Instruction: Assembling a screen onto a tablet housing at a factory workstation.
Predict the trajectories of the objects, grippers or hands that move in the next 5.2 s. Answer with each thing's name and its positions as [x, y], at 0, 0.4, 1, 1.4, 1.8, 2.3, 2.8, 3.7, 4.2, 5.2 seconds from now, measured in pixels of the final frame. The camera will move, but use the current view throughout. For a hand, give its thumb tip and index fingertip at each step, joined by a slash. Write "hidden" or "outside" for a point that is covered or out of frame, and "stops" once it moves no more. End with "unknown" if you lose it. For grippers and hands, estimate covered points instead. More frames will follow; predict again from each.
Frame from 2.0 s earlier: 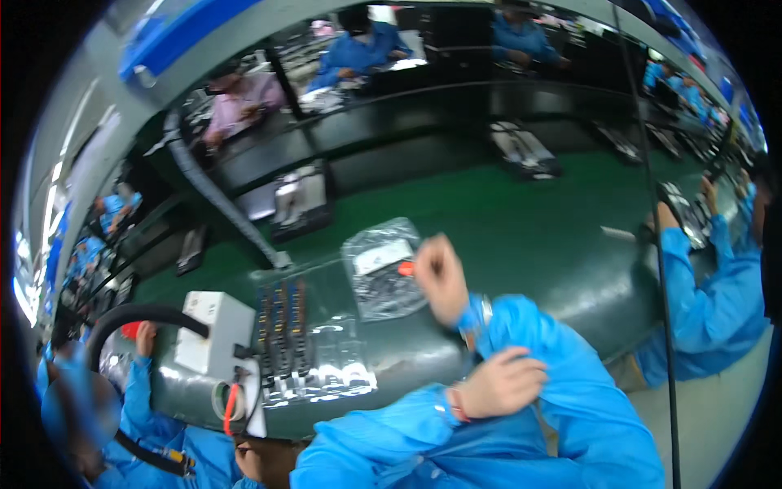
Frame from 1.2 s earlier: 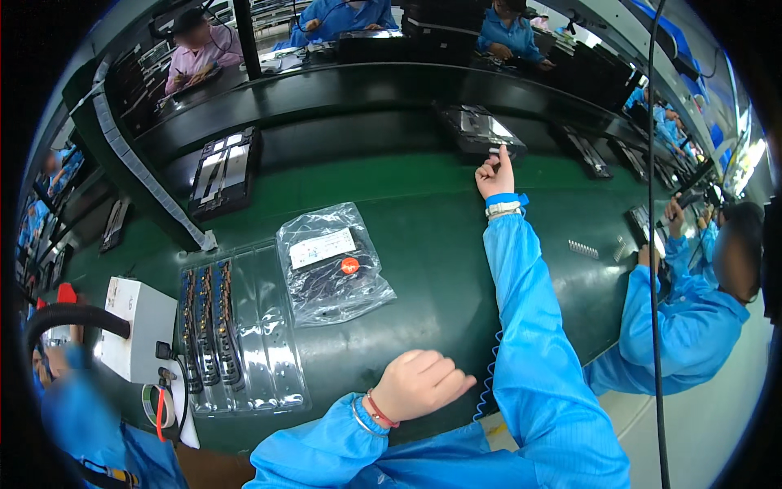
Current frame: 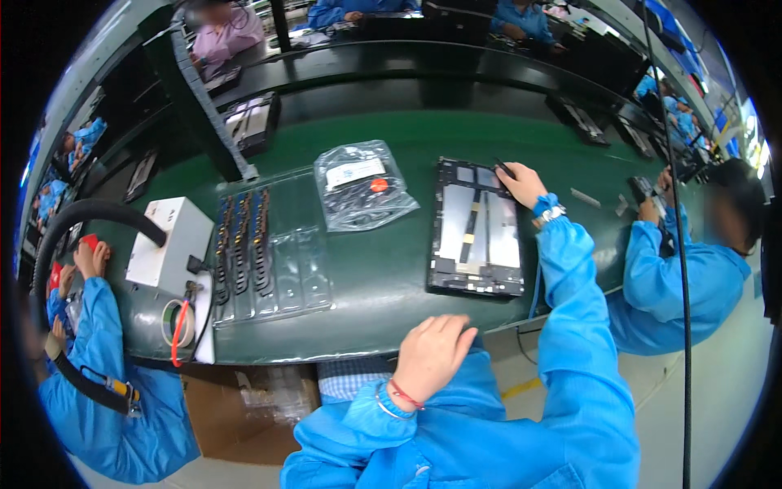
tablet screen assembly with black frame and silver back: [478, 227] [444, 267] [419, 279] stops
black tweezers: [506, 170] [543, 257] [561, 253] [399, 201] [396, 209] [393, 213] [434, 293] [271, 360] [455, 196] [457, 218]
left hand: [469, 334]/[462, 322] [409, 320]/[368, 278] [330, 279]/[281, 213] [357, 215]/[351, 203] [353, 206]/[348, 207] [351, 205]/[348, 205] [248, 248]/[250, 201] [162, 405]/[161, 397] [396, 214]/[403, 204] [401, 244]/[404, 218]
right hand: [496, 171]/[498, 167] [530, 265]/[530, 247] [530, 235]/[514, 249] [379, 217]/[372, 203] [384, 217]/[375, 203] [377, 219]/[370, 206] [410, 315]/[390, 300] [250, 380]/[235, 372] [436, 204]/[429, 199] [436, 229]/[429, 221]

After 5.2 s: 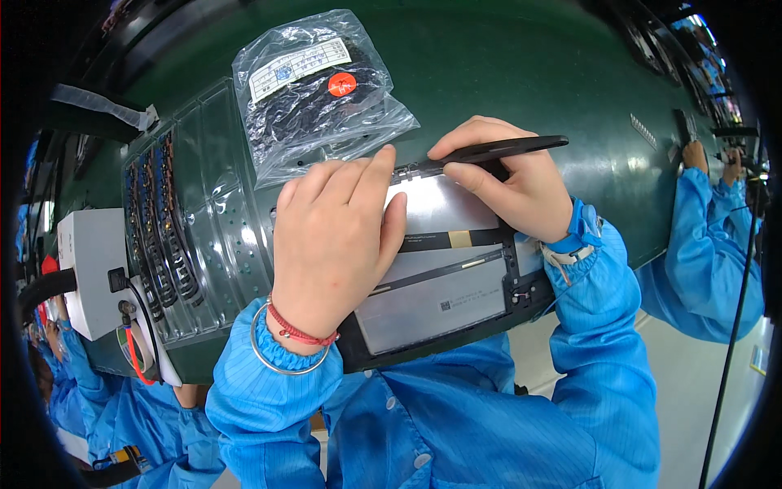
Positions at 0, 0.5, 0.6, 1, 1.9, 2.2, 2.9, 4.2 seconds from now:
black tweezers: [491, 152] [490, 155] [487, 156] [494, 150] [627, 221] [638, 284] [374, 317] [426, 386]
thin black flex cable with gold connector: hidden hidden hidden hidden hidden [185, 213] [318, 354] [368, 363]
right hand: [452, 171]/[438, 153] [448, 174]/[435, 156] [445, 174]/[433, 158] [450, 172]/[436, 153] [602, 204]/[597, 204] [600, 249]/[591, 245] [313, 347]/[288, 328] [393, 369]/[377, 352]

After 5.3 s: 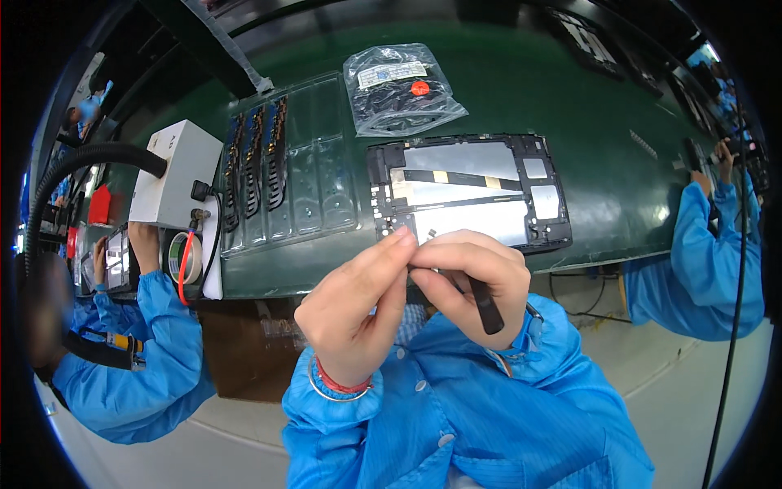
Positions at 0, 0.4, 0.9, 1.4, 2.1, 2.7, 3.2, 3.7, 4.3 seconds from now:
black tweezers: [481, 300] [480, 331] [504, 315] [566, 281] [476, 176] [501, 164] [581, 158] [552, 165] [537, 165]
thin black flex cable with gold connector: [413, 265] [399, 261] [421, 260] [501, 229] [461, 142] [475, 142] [511, 140] [501, 139] [508, 142]
left hand: [394, 262]/[403, 234] [391, 264]/[379, 250] [322, 201]/[322, 190] [318, 157]/[314, 150] [443, 123]/[455, 113] [446, 147]/[469, 100] [433, 168]/[466, 140] [438, 160]/[460, 148] [459, 165]/[465, 166]
right hand: [413, 283]/[410, 251] [407, 285]/[404, 263] [428, 281]/[423, 257] [511, 238]/[513, 220] [487, 161]/[475, 147] [500, 147]/[497, 133] [553, 152]/[553, 141] [540, 150]/[538, 136] [538, 155]/[537, 137]

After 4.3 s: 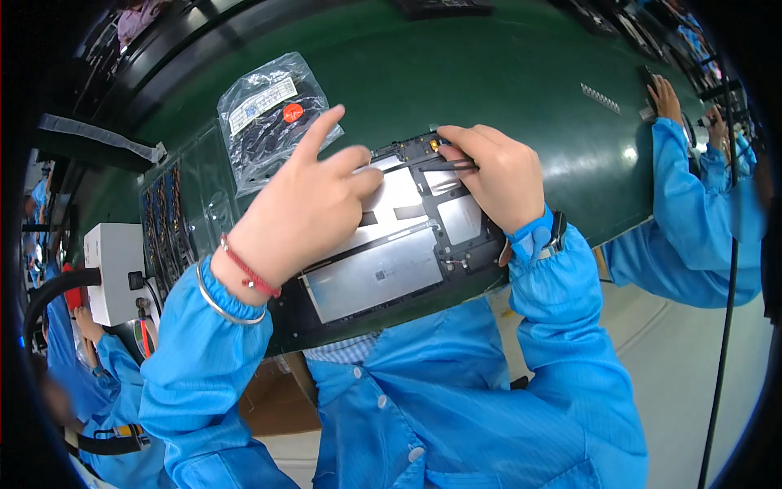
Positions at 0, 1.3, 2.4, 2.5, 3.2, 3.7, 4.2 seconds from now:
tablet screen assembly with black frame and silver back: [385, 235] [374, 232] [462, 255] [442, 264] [360, 228] [367, 238] [332, 148]
black tweezers: [452, 166] [388, 173] hidden hidden [374, 178] [466, 172] [586, 129]
thin black flex cable with gold connector: [409, 147] hidden hidden hidden hidden [396, 157] hidden
black foam carrier pad: hidden hidden [266, 321] [266, 321] [266, 321] [296, 300] [331, 276]
left hand: [346, 199]/[357, 196] [366, 334]/[397, 299] [445, 342]/[503, 332] [435, 343]/[489, 328] [417, 273]/[421, 254] [311, 327]/[270, 296] [264, 293]/[191, 250]
right hand: [452, 153]/[446, 132] [402, 164]/[359, 153] [509, 101]/[489, 25] outside [399, 177]/[370, 150] [468, 177]/[455, 126] [518, 133]/[505, 93]

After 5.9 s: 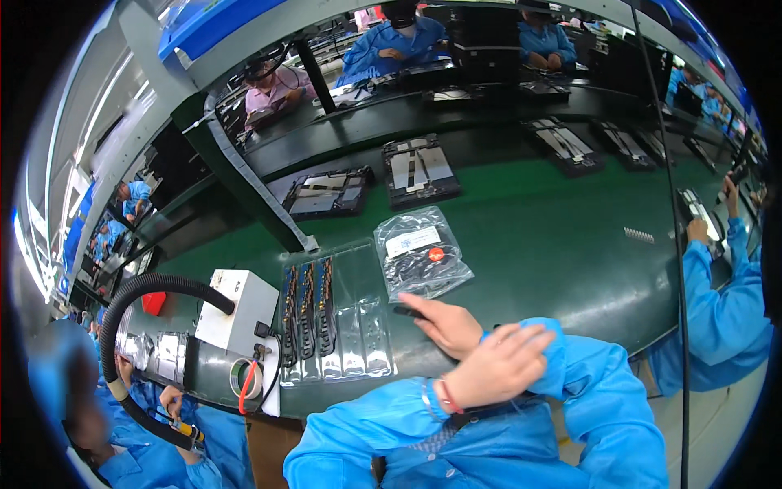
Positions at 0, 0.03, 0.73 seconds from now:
black tweezers: [409, 313] [405, 317] [401, 369]
left hand: [528, 367]/[534, 354] [540, 372]/[547, 358] [546, 378]/[557, 361]
right hand: [417, 322]/[405, 293] [413, 326]/[397, 298] [419, 366]/[407, 353]

